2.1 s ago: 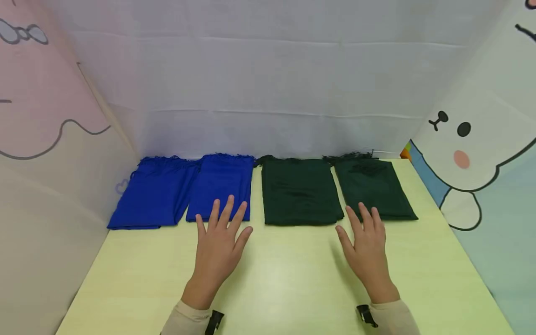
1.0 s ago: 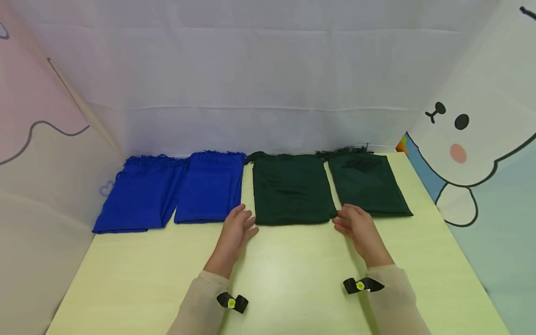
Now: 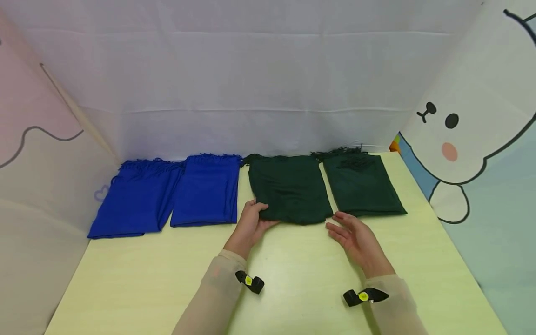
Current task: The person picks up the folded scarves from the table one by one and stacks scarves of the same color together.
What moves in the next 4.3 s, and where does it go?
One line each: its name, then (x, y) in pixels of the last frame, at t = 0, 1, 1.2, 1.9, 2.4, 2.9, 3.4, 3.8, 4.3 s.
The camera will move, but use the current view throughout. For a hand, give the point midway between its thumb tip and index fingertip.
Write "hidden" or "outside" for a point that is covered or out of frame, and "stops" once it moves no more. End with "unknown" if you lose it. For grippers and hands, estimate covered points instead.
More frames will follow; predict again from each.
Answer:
folded dark green scarf: (288, 189) (289, 186) (288, 187) (287, 189) (287, 194) (289, 201) (290, 210) stops
left hand: (263, 200) (263, 198) (262, 199) (262, 204) (256, 207) (261, 224) (261, 235) (249, 224) (258, 220)
right hand: (338, 214) (329, 207) (325, 201) (318, 203) (319, 211) (323, 220) (328, 230) (342, 227) (392, 218)

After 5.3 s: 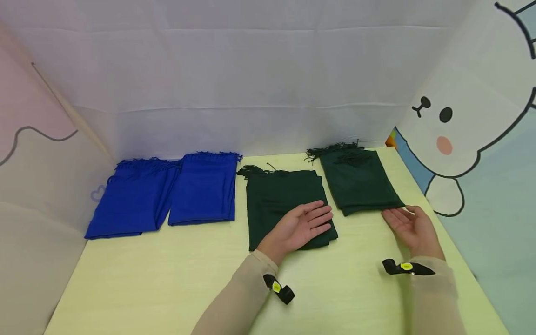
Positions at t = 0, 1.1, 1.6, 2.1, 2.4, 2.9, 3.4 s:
left hand: (316, 204) (337, 198) (337, 196) (341, 196) (343, 194) (345, 197) (353, 198)
right hand: (401, 206) (400, 207) (399, 206) (399, 206) (399, 206) (399, 204) (396, 191)

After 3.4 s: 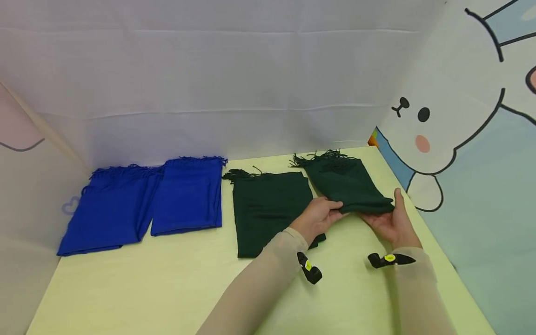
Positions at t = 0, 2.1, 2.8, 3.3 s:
folded dark green scarf: (348, 185) (361, 186) (345, 175) (330, 169)
left hand: (340, 198) (327, 179) (309, 169) (295, 163)
right hand: (380, 190) (384, 185) (370, 174) (353, 165)

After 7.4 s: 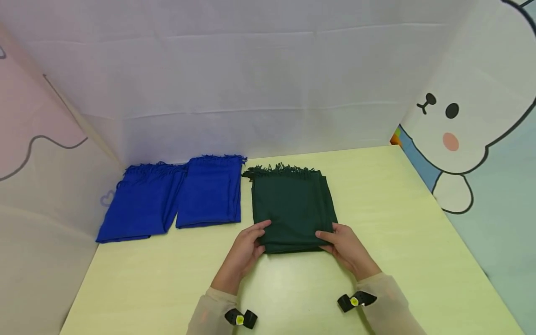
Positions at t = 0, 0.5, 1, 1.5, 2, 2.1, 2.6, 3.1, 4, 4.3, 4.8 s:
folded blue scarf: (211, 191) (211, 191) (211, 191) (211, 191) (210, 191) (211, 190) (213, 189) (213, 187) (215, 197) (214, 200) (215, 207)
left hand: (266, 226) (248, 230) (173, 236) (171, 224) (181, 204) (179, 203) (181, 204) (181, 203) (187, 210) (184, 214) (185, 225)
right hand: (315, 229) (329, 222) (323, 205) (275, 203) (247, 203) (246, 202) (242, 205) (240, 209) (237, 209) (237, 209) (231, 225)

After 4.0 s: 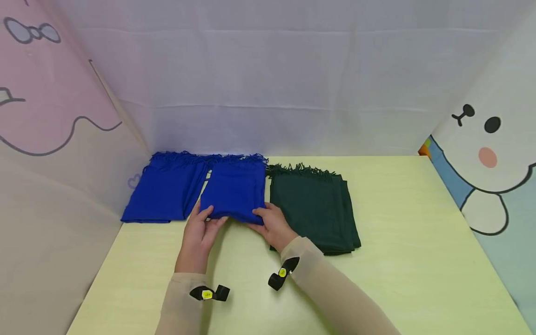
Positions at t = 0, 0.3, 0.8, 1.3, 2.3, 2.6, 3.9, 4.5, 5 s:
folded blue scarf: (234, 191) (233, 194) (234, 201) (234, 207) stops
left hand: (207, 201) (204, 205) (204, 215) (188, 223) (119, 225) (121, 219) (129, 200) (128, 201) (137, 201)
right hand: (255, 205) (255, 204) (248, 220) (255, 218) (256, 217) (255, 216) (230, 203) (217, 203) (201, 204)

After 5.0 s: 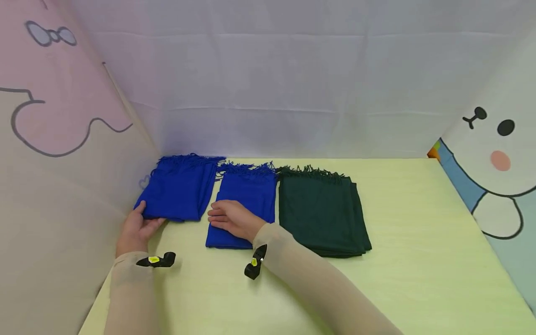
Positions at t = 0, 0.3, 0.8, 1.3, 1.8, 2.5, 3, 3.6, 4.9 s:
folded blue scarf: (177, 189) (178, 188) (179, 187) (176, 193) (179, 200) (174, 209) (167, 204) (176, 197) (231, 165)
left hand: (146, 202) (150, 206) (150, 207) (147, 207) (156, 211) (142, 212) (134, 203) (141, 195) (201, 158)
right hand: (211, 205) (200, 208) (196, 210) (188, 204) (197, 195) (193, 203) (193, 194) (199, 189) (252, 158)

